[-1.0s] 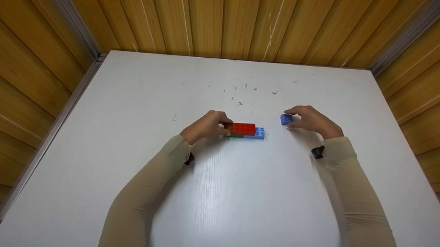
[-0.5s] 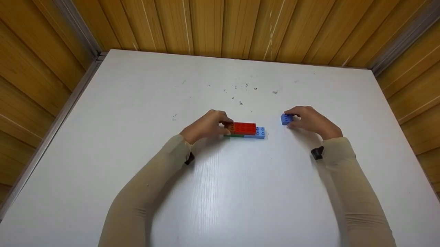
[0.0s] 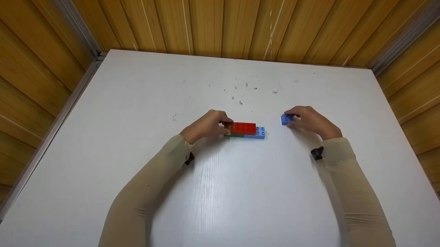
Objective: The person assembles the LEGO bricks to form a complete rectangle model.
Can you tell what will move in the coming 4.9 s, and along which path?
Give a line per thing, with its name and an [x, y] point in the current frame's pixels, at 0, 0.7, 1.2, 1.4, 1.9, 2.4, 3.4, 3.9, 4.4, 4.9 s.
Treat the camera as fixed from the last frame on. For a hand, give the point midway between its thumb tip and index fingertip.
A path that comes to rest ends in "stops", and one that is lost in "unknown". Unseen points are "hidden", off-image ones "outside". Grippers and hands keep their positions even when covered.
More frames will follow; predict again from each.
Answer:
small blue square LEGO brick: [287, 119] [285, 120] [282, 121] [280, 121] [276, 122] [272, 122] [264, 126] [262, 128] stops
right hand: [291, 122] [290, 122] [286, 122] [285, 122] [281, 124] [276, 126] [268, 130] [265, 132] stops

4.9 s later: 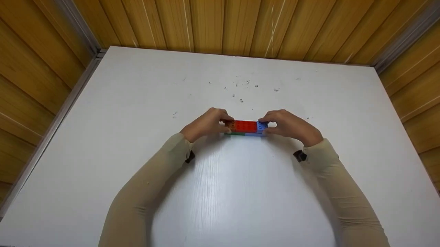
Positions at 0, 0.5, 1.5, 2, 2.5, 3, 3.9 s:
small blue square LEGO brick: [262, 127] [262, 127] [262, 127] [262, 123] [261, 112] [261, 105] [261, 101]
multicolored LEGO brick assembly: [245, 128] [245, 129] [245, 129] [245, 125] [244, 115] [245, 108] [246, 104]
left hand: [236, 129] [236, 129] [236, 129] [236, 122] [233, 110] [233, 103] [234, 100]
right hand: [265, 130] [264, 131] [265, 131] [266, 126] [266, 114] [267, 105] [266, 102]

